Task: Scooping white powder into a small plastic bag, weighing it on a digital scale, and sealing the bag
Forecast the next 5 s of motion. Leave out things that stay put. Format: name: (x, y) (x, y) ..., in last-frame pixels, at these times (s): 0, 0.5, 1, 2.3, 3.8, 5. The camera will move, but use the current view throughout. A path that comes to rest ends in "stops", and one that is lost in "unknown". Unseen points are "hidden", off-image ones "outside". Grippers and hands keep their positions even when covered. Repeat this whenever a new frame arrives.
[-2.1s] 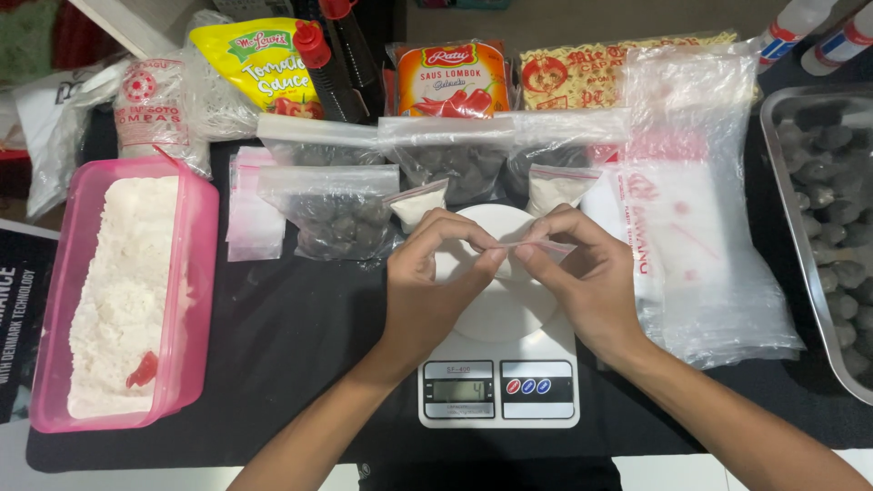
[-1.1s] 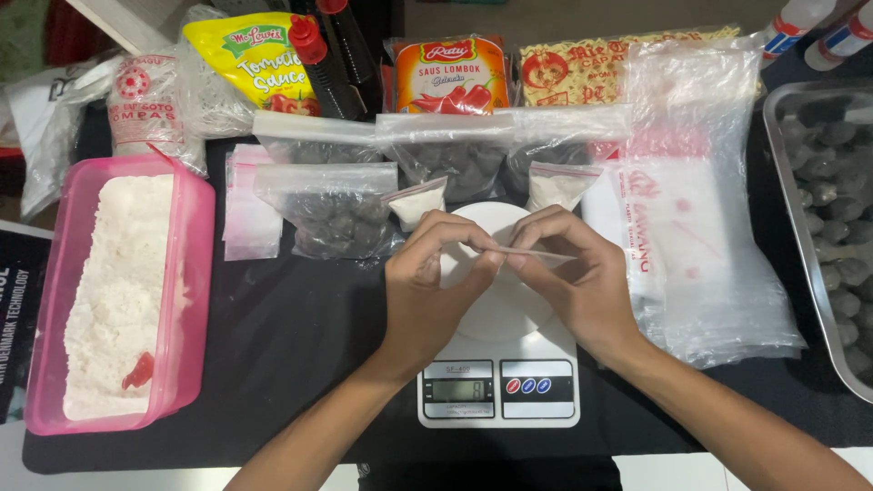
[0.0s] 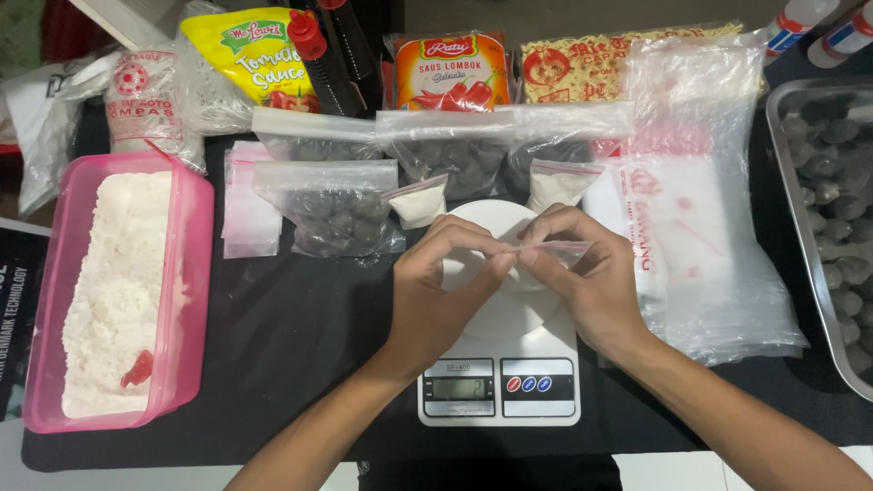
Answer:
small clear zip bag of white powder: (533, 261) (539, 262) (534, 261) (524, 259) (508, 260) (501, 266)

